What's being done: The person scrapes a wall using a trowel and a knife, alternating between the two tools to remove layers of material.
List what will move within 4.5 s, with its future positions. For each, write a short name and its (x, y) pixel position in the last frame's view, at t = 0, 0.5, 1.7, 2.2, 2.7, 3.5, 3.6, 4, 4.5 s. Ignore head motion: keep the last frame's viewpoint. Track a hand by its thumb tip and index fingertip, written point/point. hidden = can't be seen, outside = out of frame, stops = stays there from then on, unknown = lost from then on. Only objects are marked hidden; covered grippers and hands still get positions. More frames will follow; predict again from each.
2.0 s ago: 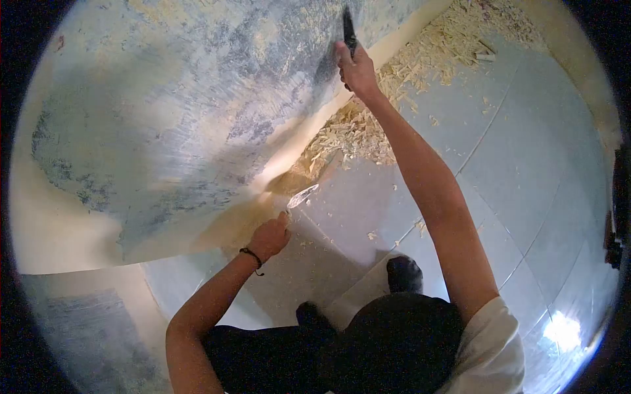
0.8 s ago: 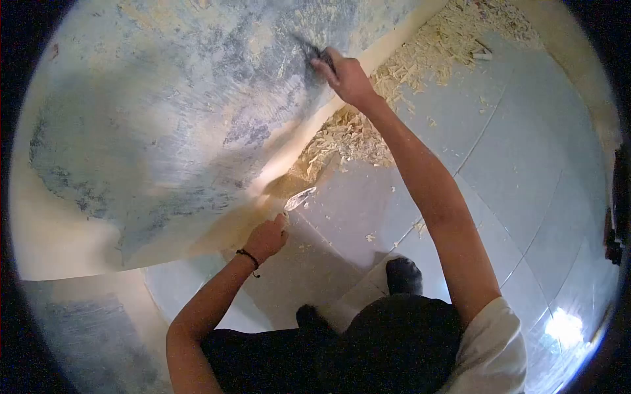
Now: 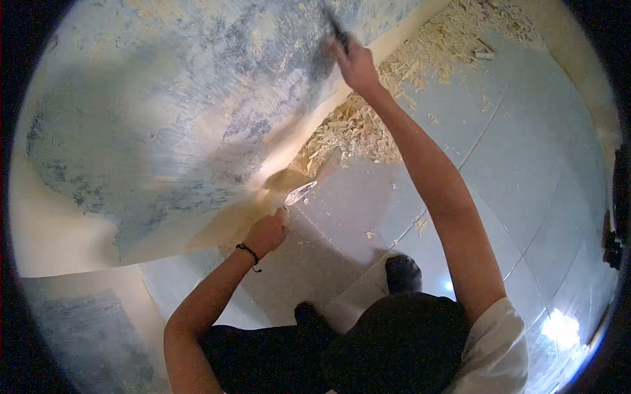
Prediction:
black knife: (341, 37) (345, 57) (358, 61) (337, 104) outside hidden outside outside outside
plaster-crusted trowel: (291, 200) (291, 200) (291, 199) (292, 197) (250, 175) hidden hidden hidden hidden
left hand: (284, 228)/(278, 215) (285, 228)/(280, 214) (284, 226)/(277, 217) (281, 224)/(276, 214) (255, 196)/(250, 173) unknown
right hand: (330, 40)/(338, 42) (321, 67)/(330, 64) (345, 60)/(345, 71) (330, 112)/(336, 113) (268, 11)/(296, 19) outside outside outside outside

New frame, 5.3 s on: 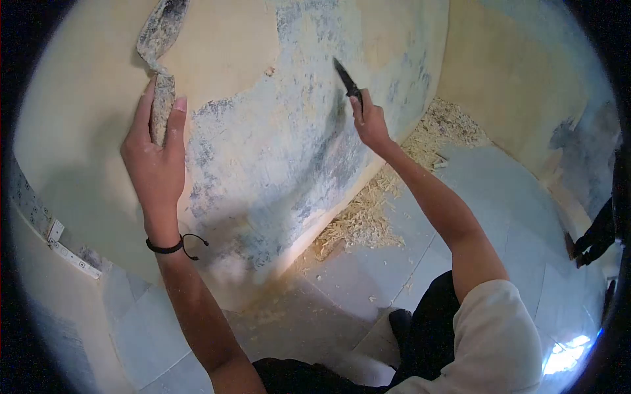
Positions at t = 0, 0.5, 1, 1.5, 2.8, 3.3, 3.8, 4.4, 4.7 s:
black knife: (352, 89) (344, 97) (338, 102) (326, 111) (291, 66) (296, 50) (305, 39) (315, 34) (290, 39)
plaster-crusted trowel: (157, 54) (157, 58) (159, 59) (160, 60) (147, 56) (134, 55) (133, 60) stops
left hand: (179, 99)/(160, 81) (181, 99)/(160, 81) (182, 100)/(160, 81) (183, 100)/(160, 83) (170, 95)/(150, 79) (159, 94)/(141, 76) stops
right hand: (355, 97)/(359, 97) (347, 105)/(353, 105) (343, 107)/(348, 109) (330, 116)/(337, 118) (301, 70)/(311, 73) (299, 58)/(313, 63) (305, 48)/(318, 60) (302, 47)/(315, 61) (289, 47)/(303, 56)

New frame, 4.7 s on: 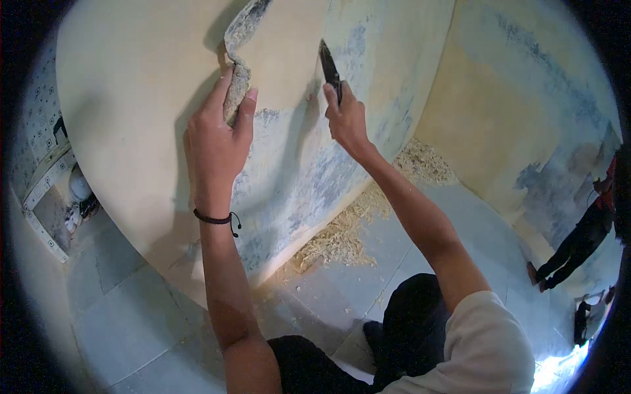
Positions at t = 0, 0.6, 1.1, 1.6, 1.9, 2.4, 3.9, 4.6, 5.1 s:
black knife: (332, 77) (346, 72) (336, 77) (331, 82) (333, 77) (337, 74) (323, 85) (333, 92) (342, 137)
plaster-crusted trowel: (236, 51) (235, 52) (237, 54) (238, 54) (239, 54) (236, 56) (235, 49) (221, 51) (226, 39)
left hand: (253, 89)/(231, 68) (253, 90)/(230, 70) (253, 94)/(230, 73) (255, 94)/(235, 72) (256, 93)/(235, 71) (254, 91)/(231, 69) (256, 87)/(231, 67) (243, 86)/(218, 65) (245, 87)/(219, 64)
right hand: (332, 84)/(336, 92) (336, 79)/(341, 92) (333, 75)/(331, 91) (331, 88)/(335, 94) (327, 85)/(334, 90) (328, 81)/(333, 87) (317, 97)/(326, 101) (324, 103)/(330, 107) (339, 146)/(347, 146)

